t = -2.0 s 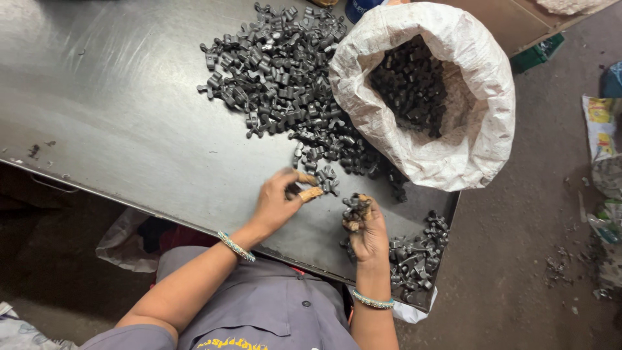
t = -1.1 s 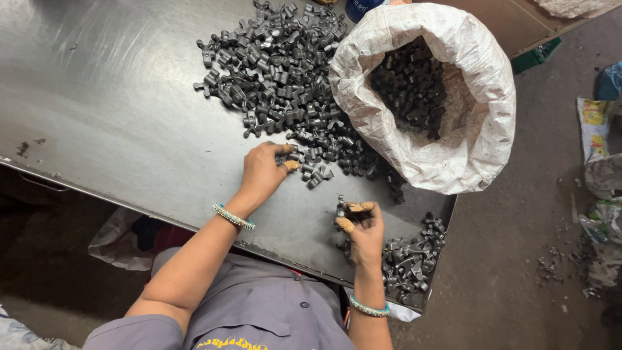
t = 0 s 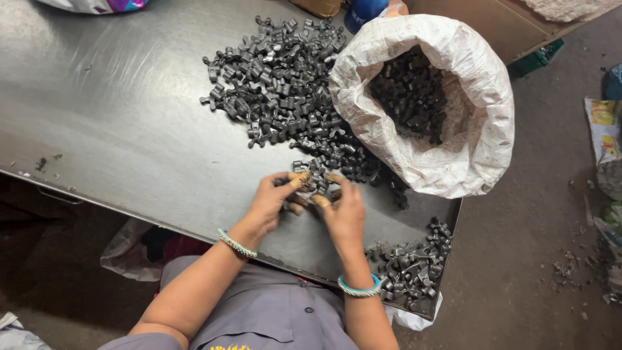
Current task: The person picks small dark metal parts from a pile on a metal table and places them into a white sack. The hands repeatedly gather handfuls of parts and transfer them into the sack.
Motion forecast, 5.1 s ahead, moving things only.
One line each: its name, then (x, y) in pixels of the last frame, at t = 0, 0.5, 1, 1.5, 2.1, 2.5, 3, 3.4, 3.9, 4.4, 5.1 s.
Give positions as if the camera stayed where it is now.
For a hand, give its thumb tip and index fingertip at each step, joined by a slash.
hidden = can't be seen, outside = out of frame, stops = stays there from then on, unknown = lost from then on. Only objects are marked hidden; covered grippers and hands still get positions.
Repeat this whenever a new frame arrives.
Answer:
handful of dark metal parts: (294, 194) (302, 176) (300, 192) (301, 201) (311, 208) (323, 217) (329, 218) (298, 205) (417, 90) hidden hidden
small bunch of dark metal parts: (328, 191) (344, 208) (348, 213) (329, 195) (348, 209) (350, 217) (343, 217) hidden hidden hidden hidden
handful of dark metal parts: hidden hidden hidden hidden hidden hidden hidden hidden hidden (334, 204) (312, 203)
left hand: (308, 167)/(313, 166) (326, 182)/(313, 161) (324, 183)/(323, 184) (314, 180)/(322, 174) (331, 191)/(338, 183) (343, 197)/(344, 202) (333, 199)/(339, 201) (308, 169)/(325, 181) (421, 41)/(435, 55) (333, 186)/(329, 187) (310, 173)/(326, 191)
right hand: (318, 198)/(331, 180) (337, 214)/(352, 202) (357, 215)/(353, 202) (324, 205)/(335, 185) (349, 213)/(359, 202) (356, 221)/(359, 204) (356, 216)/(347, 203) (321, 197)/(323, 188) (328, 182)/(316, 167) (346, 206)/(356, 188) (327, 206)/(331, 194)

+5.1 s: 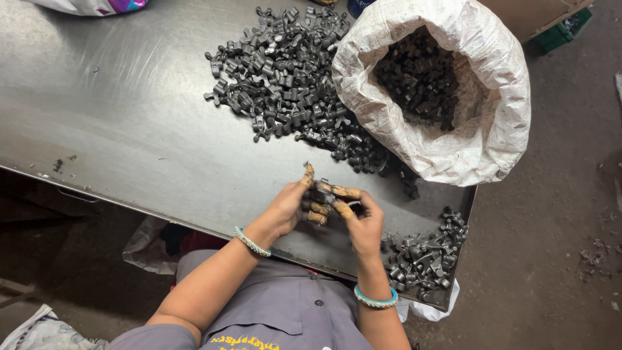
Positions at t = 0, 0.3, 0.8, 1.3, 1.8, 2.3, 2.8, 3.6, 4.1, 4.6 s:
handful of dark metal parts: (321, 194) (307, 185) (340, 191) (335, 204) (330, 192) (407, 97) hidden hidden hidden hidden
handful of dark metal parts: hidden hidden hidden hidden hidden hidden hidden (308, 190) (313, 206) (287, 191)
small bunch of dark metal parts: hidden hidden hidden hidden hidden hidden (343, 195) (357, 209) (342, 200) (347, 200)
left hand: (317, 164)/(334, 182) (293, 149)/(303, 153) (328, 170)/(335, 185) (342, 183)/(351, 191) (343, 155)/(358, 165) (438, 100)/(430, 78) (342, 135)/(350, 114) (329, 186)/(325, 173) (312, 174)/(327, 181) (289, 157)/(302, 165)
right hand: (336, 197)/(340, 185) (311, 190)/(331, 173) (354, 193)/(363, 175) (361, 195)/(361, 183) (354, 171)/(371, 147) (352, 166)/(365, 139) (346, 208)/(353, 186) (363, 209)/(362, 198) (337, 207)/(345, 194) (340, 201)/(351, 191)

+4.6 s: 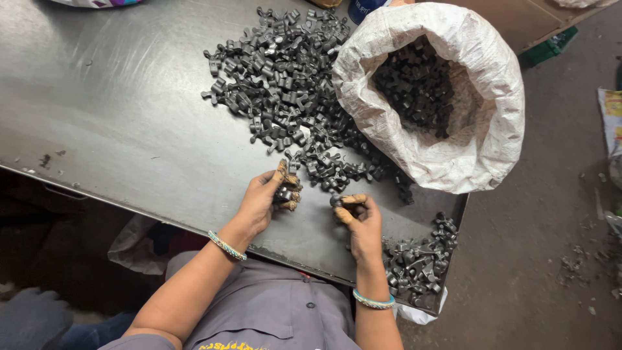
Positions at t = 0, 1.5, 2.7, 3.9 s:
handful of dark metal parts: (284, 193) (293, 185) (305, 200) (326, 218)
small bunch of dark metal parts: (342, 203) (347, 211) (348, 215) (362, 204)
left hand: (287, 159)/(299, 167) (311, 189)/(299, 173) (302, 165)/(322, 172) (333, 191)/(349, 198)
right hand: (336, 205)/(346, 195) (334, 213)/(350, 201) (341, 224)/(350, 206) (357, 205)/(364, 200)

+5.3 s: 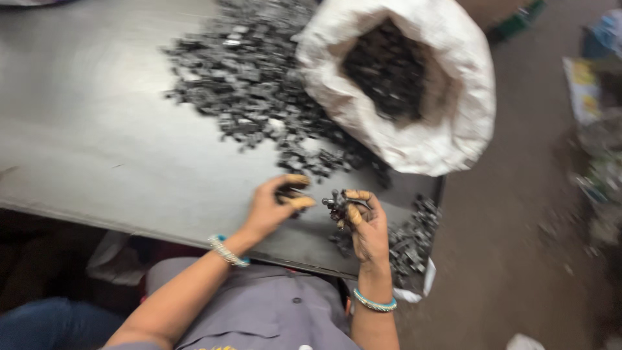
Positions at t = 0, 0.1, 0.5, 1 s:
handful of dark metal parts: (288, 193) (277, 191) (260, 178) (273, 189)
small bunch of dark metal parts: (339, 204) (379, 208) hidden hidden
left hand: (315, 200)/(309, 180) (305, 195)/(298, 171) (276, 183)/(273, 158) (290, 195)/(287, 166)
right hand: (350, 207)/(352, 196) (390, 207)/(395, 199) (507, 216)/(513, 211) (381, 203)/(390, 194)

